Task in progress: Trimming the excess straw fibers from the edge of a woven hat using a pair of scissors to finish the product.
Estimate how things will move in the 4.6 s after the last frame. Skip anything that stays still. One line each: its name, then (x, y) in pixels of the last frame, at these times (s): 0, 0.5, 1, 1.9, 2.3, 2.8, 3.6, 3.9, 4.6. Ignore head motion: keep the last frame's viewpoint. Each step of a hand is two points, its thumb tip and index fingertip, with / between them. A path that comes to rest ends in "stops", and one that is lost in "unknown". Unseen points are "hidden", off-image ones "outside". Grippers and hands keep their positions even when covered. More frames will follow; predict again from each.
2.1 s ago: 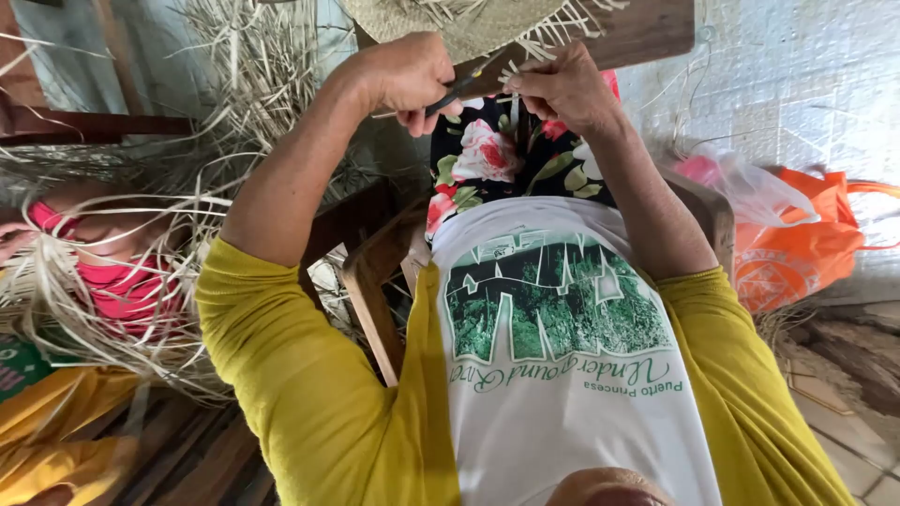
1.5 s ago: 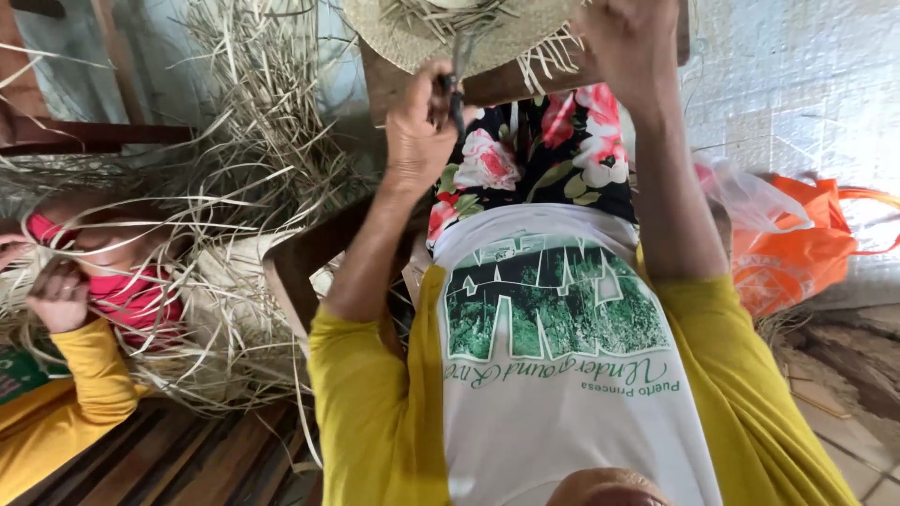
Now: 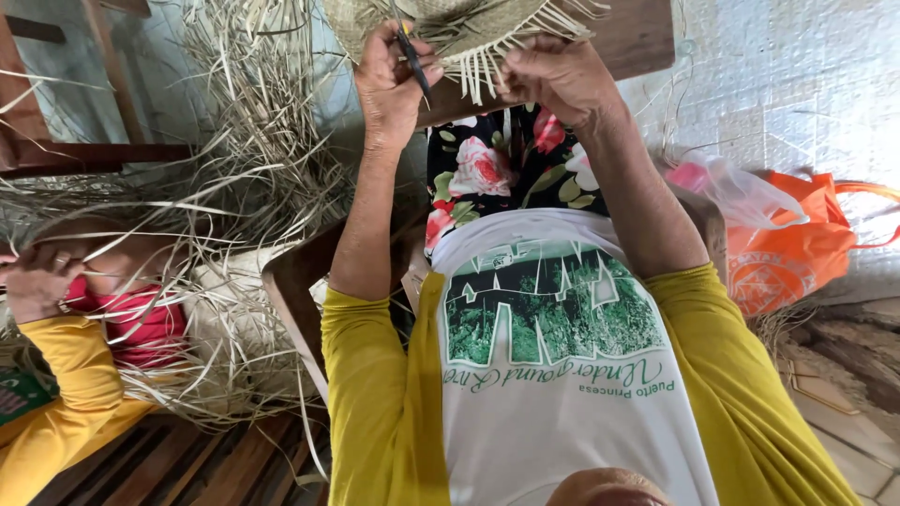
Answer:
black-handled scissors: (408, 48) (418, 45) (441, 52) (462, 40) (447, 68) (437, 114) (436, 104) (434, 92) (430, 106)
woven straw hat: (450, 22) (455, 28) (465, 37) (471, 34) (467, 41) (448, 44) (450, 43) (458, 43) (448, 45)
left hand: (442, 69)/(409, 27) (448, 70)/(417, 30) (461, 73)/(433, 37) (488, 54)/(458, 6) (465, 101)/(448, 92) (434, 152)/(409, 160) (436, 132)/(412, 142) (446, 113)/(425, 123) (421, 140)/(404, 147)
right hand: (506, 55)/(513, 60) (485, 65)/(484, 73) (483, 72)/(488, 80) (486, 72)/(496, 81) stops

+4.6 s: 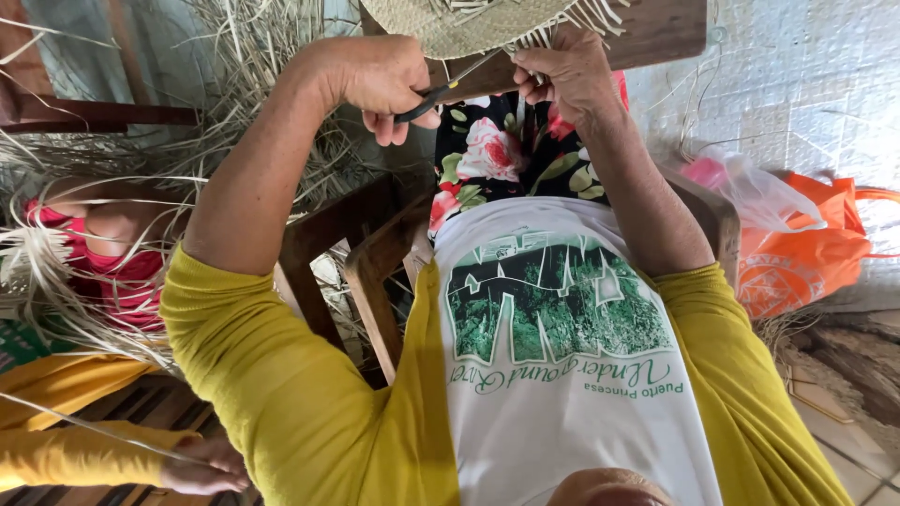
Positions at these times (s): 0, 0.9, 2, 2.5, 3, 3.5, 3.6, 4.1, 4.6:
black-handled scissors: (447, 87) (459, 81) (459, 86) (465, 77) (457, 87) (466, 78) (467, 77) (466, 71) (467, 69)
left hand: (436, 123)/(418, 130) (452, 110)/(429, 117) (449, 120)/(432, 127) (457, 108)/(442, 114) (448, 122)/(432, 127) (460, 112)/(442, 118) (462, 110)/(444, 115) (461, 105)/(441, 113) (457, 103)/(439, 113)
right hand: (513, 54)/(521, 67) (511, 56)/(532, 68) (506, 60)/(520, 72) (508, 57)/(523, 82) (505, 61)/(533, 77) (507, 62)/(560, 74) (509, 61)/(551, 79) (534, 37)/(540, 66) (539, 35)/(529, 58)

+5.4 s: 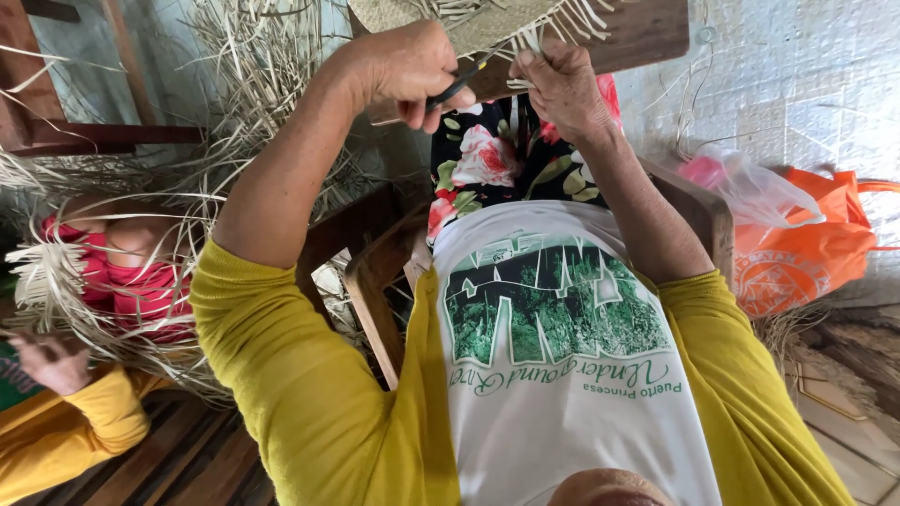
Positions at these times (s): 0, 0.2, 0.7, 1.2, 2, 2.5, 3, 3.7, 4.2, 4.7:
black-handled scissors: (467, 76) (467, 77) (449, 98) (469, 129) (491, 76) (541, 45) (534, 27) (440, 87) (420, 96) (412, 107)
woven straw hat: (464, 17) (463, 18) (459, 34) (459, 34) (494, 40) (434, 33) (434, 33) (445, 47) (452, 56) (450, 49)
left hand: (467, 103)/(446, 112) (454, 96)/(445, 111) (441, 130)/(438, 131) (469, 160)/(470, 159) (499, 99)/(463, 75) (551, 48)/(517, 13) (528, 49)/outside (430, 72)/(435, 92) (423, 136)/(398, 141) (385, 129)/(369, 148)
right hand: (522, 50)/(520, 80) (523, 53)/(536, 84) (520, 119)/(520, 134) outside (523, 68)/(517, 46) (526, 59)/(514, 49) (522, 50)/(511, 49) (456, 87)/(457, 86) (490, 62)/(491, 73) (491, 63)/(491, 74)

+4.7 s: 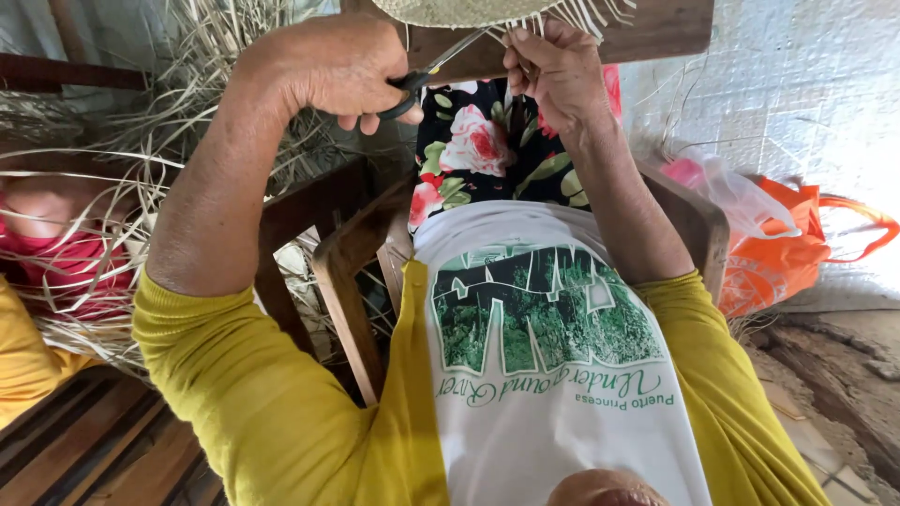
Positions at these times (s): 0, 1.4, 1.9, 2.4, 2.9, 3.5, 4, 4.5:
black-handled scissors: (425, 74) (449, 49) (453, 50) (445, 52) (433, 72) (438, 70) (454, 60) (437, 65)
woven straw hat: (464, 10) outside (492, 4) (485, 3) outside (462, 4) (476, 8) (464, 3)
left hand: (390, 97)/(369, 118) (417, 72)/(399, 92) (441, 75)/(407, 82) (430, 83)/(409, 90) (407, 111)/(387, 116) (413, 93)/(396, 107) (444, 95)/(408, 107) (419, 106)/(403, 108)
right hand: (513, 33)/(513, 45) (517, 28)/(517, 42) (508, 36)/(509, 50) (510, 37)/(509, 49) (533, 24)/(524, 36) (511, 37)/(519, 49) stops

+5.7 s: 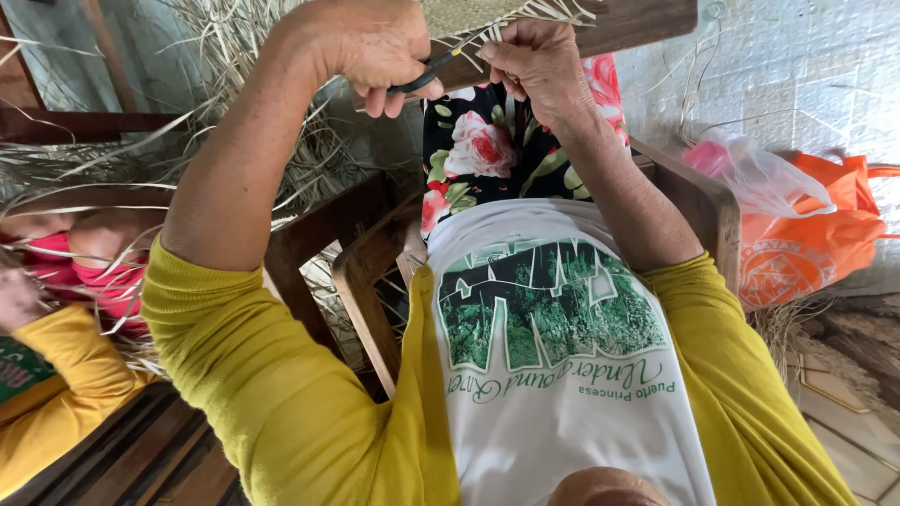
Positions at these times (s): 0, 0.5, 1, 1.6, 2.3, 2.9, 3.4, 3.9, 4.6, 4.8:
black-handled scissors: (444, 59) (442, 81) (446, 79) (441, 17) (430, 6) (431, 7) (429, 13) (413, 27) (400, 34) (416, 46)
woven straw hat: (471, 13) (452, 19) (453, 16) (453, 12) outside outside (439, 3) (434, 18) (445, 29) (445, 37)
left hand: (439, 94)/(409, 106) (425, 100)/(426, 106) (450, 108)/(441, 84) (467, 7)/outside (464, 20)/outside (462, 17)/outside (459, 25)/outside (444, 32)/outside (414, 52)/(374, 11) (408, 73)/(382, 33)
right hand: (482, 46)/(492, 63) (493, 71)/(506, 89) unknown

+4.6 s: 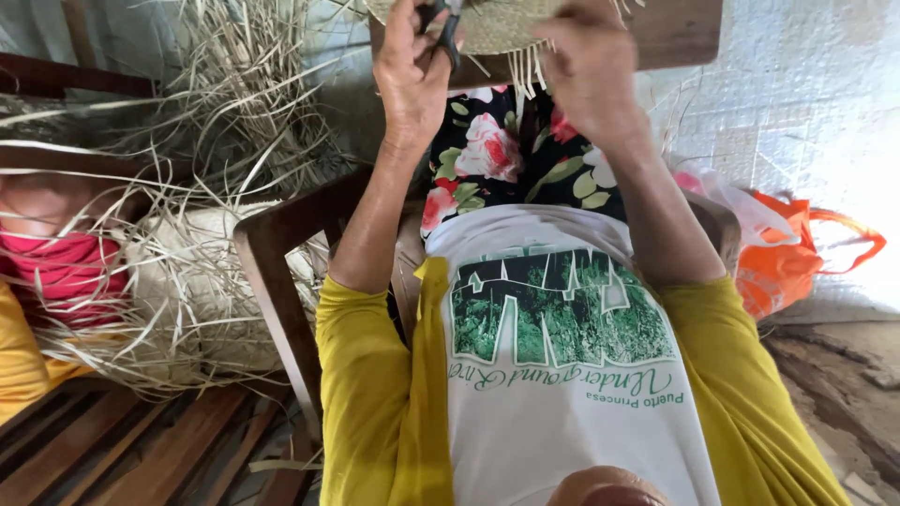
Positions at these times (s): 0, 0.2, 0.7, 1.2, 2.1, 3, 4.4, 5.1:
black-handled scissors: (446, 20) (457, 35) (462, 38) (460, 39) (469, 36) (411, 53) (485, 18) outside
woven straw hat: (492, 22) (484, 32) (492, 39) (493, 41) (505, 38) (497, 26) (493, 0) outside
left hand: (453, 42)/outside (440, 62)/(429, 16) (453, 66)/(435, 19) (458, 66)/(434, 21) (470, 60)/(447, 17) (443, 51)/(406, 32) (494, 36)/outside (427, 25)/outside
right hand: (534, 56)/(531, 45) (501, 66)/(507, 51) (536, 36)/(525, 58) (515, 46)/(512, 64) (535, 53)/(542, 69) (594, 60)/(588, 64) (511, 42)/(514, 50) (518, 51)/(523, 60)

